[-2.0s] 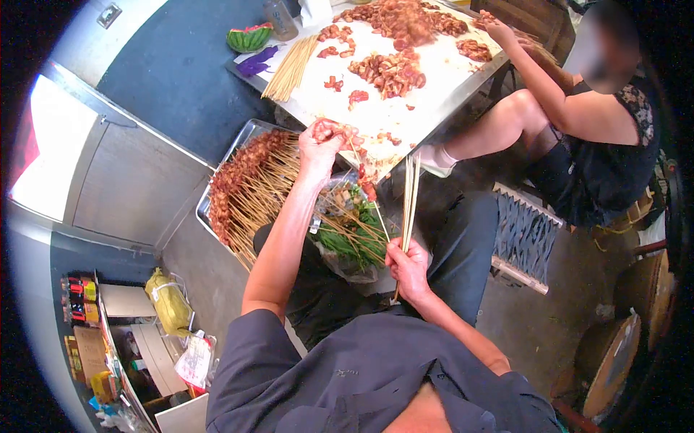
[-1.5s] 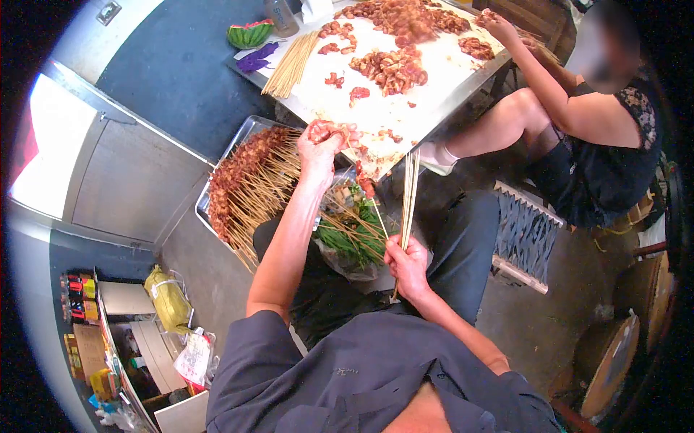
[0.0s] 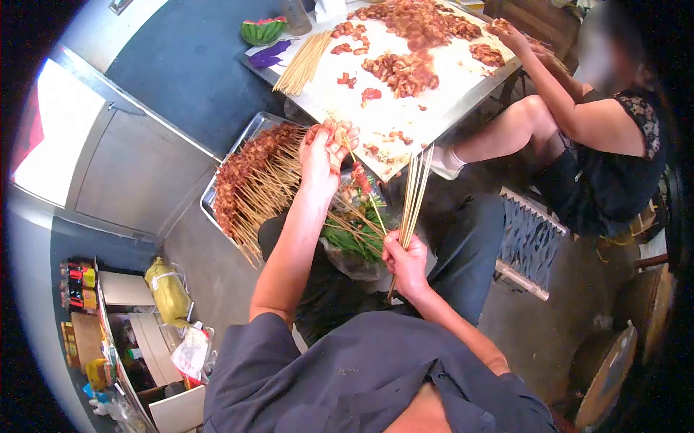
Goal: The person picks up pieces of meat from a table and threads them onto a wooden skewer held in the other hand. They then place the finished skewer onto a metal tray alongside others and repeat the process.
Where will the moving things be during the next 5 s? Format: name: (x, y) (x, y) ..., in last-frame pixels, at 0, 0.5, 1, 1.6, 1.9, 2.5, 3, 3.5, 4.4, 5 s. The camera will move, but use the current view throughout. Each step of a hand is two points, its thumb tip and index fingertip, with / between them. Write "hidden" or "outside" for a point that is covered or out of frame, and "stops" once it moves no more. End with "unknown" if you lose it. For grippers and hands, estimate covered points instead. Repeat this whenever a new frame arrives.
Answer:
bundle of bare wooden skewers: (410, 214) (407, 215) (402, 222) (406, 222) (417, 210) (429, 213) (423, 214) (423, 215) (420, 221) (416, 225)
wooden skewer with meat: (370, 195) (366, 196) (362, 202) (371, 206) (378, 187) (392, 187) (385, 190) (384, 192) (384, 196) (380, 201)
piece of raw meat: (336, 135) (340, 151) (334, 150) (359, 174) (366, 156) (380, 157) hidden hidden hidden hidden
piece of raw meat: (371, 92) (371, 92) (371, 92) (371, 92) (371, 92) (360, 99) (341, 119) (344, 124) (358, 139) (361, 152)
left hand: (327, 128)/(330, 125) (330, 139)/(330, 134) (324, 139)/(327, 140) (346, 161)/(349, 164) (348, 141)/(350, 136) (363, 110)/(353, 110) (348, 121)/(347, 117) (347, 119)/(342, 116) (360, 131)/(355, 134) (367, 144)/(358, 146)
right hand: (389, 237)/(389, 241) (387, 238)/(387, 240) (384, 244)/(383, 248) (384, 242)/(384, 246) (393, 230)/(393, 234) (405, 233)/(405, 236) (400, 236)/(400, 239) (399, 238)/(400, 241) (398, 240)/(397, 243) (391, 244)/(392, 247)

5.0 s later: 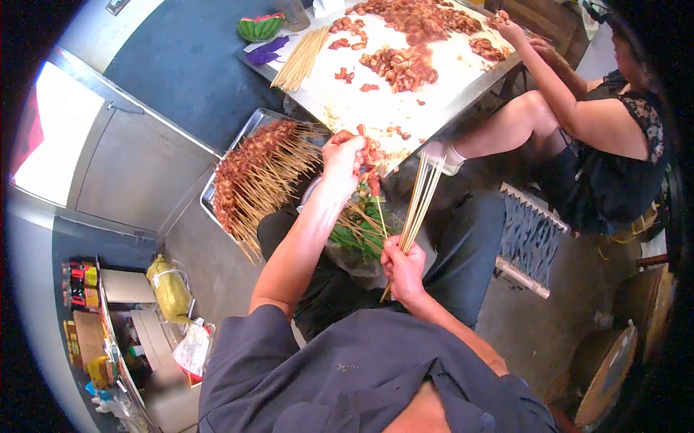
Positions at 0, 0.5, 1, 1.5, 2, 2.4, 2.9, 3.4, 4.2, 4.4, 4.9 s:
piece of raw meat: (358, 147) (348, 125) (343, 124) (349, 117) (341, 123) (336, 122) (339, 129) (354, 147) (337, 134) (340, 140) (360, 159)
left hand: (363, 140)/(355, 142) (341, 121)/(343, 114) (331, 109)/(331, 104) (352, 126)/(350, 125) (341, 119)/(343, 114) (337, 118)/(334, 113) (342, 125)/(335, 123) (353, 141)/(344, 140) (338, 132)/(333, 127) (341, 138)/(335, 134) (353, 156)/(345, 150)

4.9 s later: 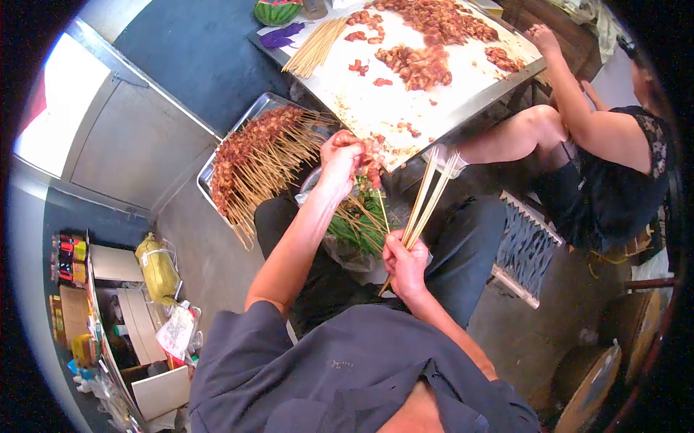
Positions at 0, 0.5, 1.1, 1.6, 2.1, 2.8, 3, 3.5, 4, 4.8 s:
bundle of bare wooden skewers: (418, 216) (409, 212) (402, 208) (362, 222) (361, 217) (390, 219) (403, 216) (414, 216) (422, 213) (418, 207)
wooden skewer with meat: (381, 195) (365, 191) (351, 183) (224, 148) hidden hidden hidden hidden hidden hidden
wooden skewer with meat: hidden hidden hidden hidden hidden hidden (377, 206) (386, 205) (393, 194) (390, 184)
piece of raw meat: (368, 152) (352, 148) hidden hidden hidden hidden hidden hidden hidden hidden
piece of raw meat: (383, 82) (383, 82) (383, 82) (383, 82) (383, 82) (377, 79) (374, 87) (386, 85) (371, 98) (381, 138)
left hand: (361, 147)/(355, 140) (345, 121)/(350, 139) (334, 137)/(348, 157) (218, 115)/(219, 123) (260, 108)/(260, 105) (381, 90)/(373, 90) (376, 83)/(377, 89) (389, 94)/(382, 89) (372, 93)/(376, 95) (379, 133)/(379, 129)
right hand: (390, 237)/(391, 240) (384, 234)/(384, 237) (378, 234)/(379, 237) (364, 250)/(361, 249) (366, 250)/(361, 250) (381, 253)/(386, 251) (387, 248)/(394, 249) (397, 247)/(397, 247) (401, 238)/(401, 238) (398, 228)/(400, 229)

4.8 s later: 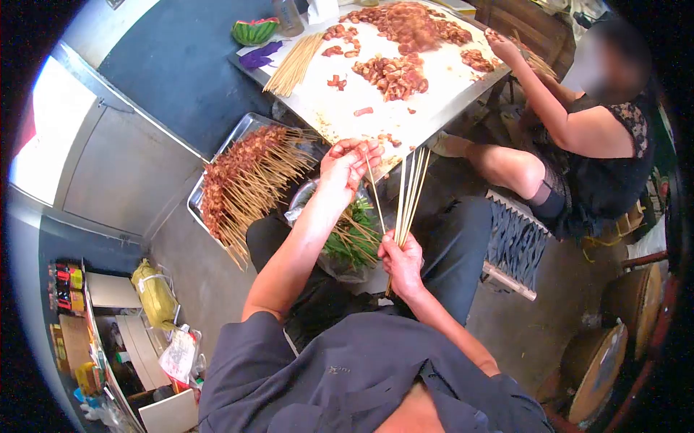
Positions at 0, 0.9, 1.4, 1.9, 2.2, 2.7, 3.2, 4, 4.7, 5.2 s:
bundle of bare wooden skewers: (404, 214) (413, 204) (416, 212) (409, 213) (407, 216) (407, 217) (403, 211) (413, 201) (429, 194) (417, 200)
wooden skewer with meat: (375, 195) (387, 187) (391, 193) (382, 196) (379, 197) (376, 200) (372, 196) (386, 184) (402, 178) (389, 186)
piece of raw meat: (362, 152) (380, 166) (386, 171) (379, 175) (377, 176) (373, 179) (369, 176) hidden hidden hidden
piece of raw meat: (363, 111) (363, 111) (363, 109) (353, 123) (352, 132) (356, 149) (348, 139) (381, 165) (398, 163) (386, 172)
piece of raw meat: hidden hidden hidden hidden hidden hidden hidden hidden (395, 76) (353, 111)
left hand: (361, 146)/(360, 143) (375, 161)/(376, 156) (370, 119)/(359, 116) (357, 121)/(353, 117) (356, 127)/(351, 123) (355, 138)/(352, 138) (348, 132)/(344, 129) (380, 160)/(376, 155) (395, 81)/(396, 70) (356, 108)/(359, 103)
right hand: (386, 237)/(388, 238) (393, 224)/(392, 227) (397, 234)/(398, 236) (392, 239)/(392, 240) (390, 239)/(391, 240) (388, 242)/(389, 243) (385, 236)/(385, 239) (390, 222)/(390, 224) (405, 215)/(405, 218) (396, 224)/(396, 226)

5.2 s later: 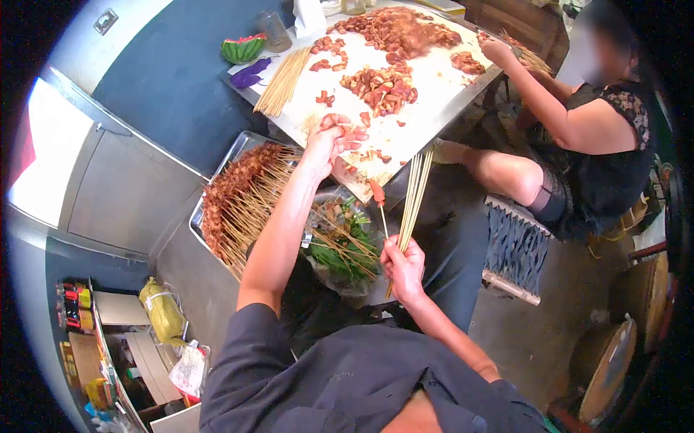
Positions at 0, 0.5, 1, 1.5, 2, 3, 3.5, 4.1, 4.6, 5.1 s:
bundle of bare wooden skewers: (409, 216) (403, 222) (402, 225) (401, 227) (396, 226) (393, 227) (397, 224) (411, 215) (413, 218) (407, 221)
wooden skewer with meat: (381, 205) (376, 211) (374, 213) (372, 215) (367, 213) (362, 215) (366, 212) (382, 202) (384, 204) (376, 209)
piece of raw meat: (376, 189) (372, 196) (369, 200) (367, 203) (361, 202) (358, 204) (361, 194) (378, 189) (381, 191) (371, 198)
piece of raw meat: (340, 130) (345, 143) (336, 141) (341, 151) (334, 149) (337, 158) (357, 181) (376, 181) (378, 185) hidden
piece of raw meat: (365, 119) (365, 119) (365, 119) (365, 119) (365, 119) (365, 119) (365, 119) (360, 112) (350, 125) (348, 141)
left hand: (343, 127)/(346, 121) (349, 145)/(352, 133) (348, 144)/(345, 139) (349, 150)/(336, 149) (333, 144)/(330, 142) (335, 152)/(334, 151) (348, 165)/(350, 160) (369, 120)/(356, 118) (359, 127)/(354, 127) (346, 139)/(341, 135)
right hand: (389, 242)/(389, 244) (385, 246)/(387, 248) (384, 248)/(385, 250) (382, 251)/(382, 254) (379, 249)/(379, 252) (375, 252)/(376, 255) (376, 246)/(377, 248) (389, 240)/(388, 242) (391, 241)/(391, 244) (386, 245)/(388, 247)

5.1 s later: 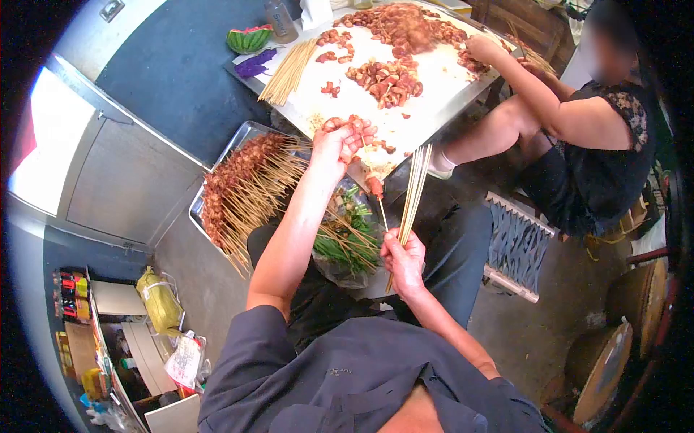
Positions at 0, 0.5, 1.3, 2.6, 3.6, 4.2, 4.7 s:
bundle of bare wooden skewers: (410, 211) (411, 213) (405, 214) (406, 230) (399, 210) (433, 204) (429, 209)
wooden skewer with meat: (380, 198) (382, 200) (376, 203) (373, 218) (359, 184) (398, 170) (396, 178)
piece of raw meat: (375, 187) (379, 187) (371, 191) (369, 205) (352, 165) (393, 151) (391, 160)
piece of raw meat: (354, 130) (366, 138) (347, 131) (361, 187) (338, 136) (389, 139) (388, 145)
piece of raw meat: hidden hidden hidden hidden hidden (389, 80) (351, 107)
left hand: (352, 128)/(346, 123) (361, 133)/(358, 129) (356, 131)/(348, 127) (360, 180)/(352, 177) (332, 115)/(342, 118) (394, 84)/(390, 75) (349, 97)/(358, 95)
right hand: (388, 235)/(390, 237) (389, 236)/(390, 238) (385, 239)/(385, 242) (382, 255)/(383, 258) (378, 235)/(379, 238) (408, 224)/(407, 228) (407, 231)/(405, 235)

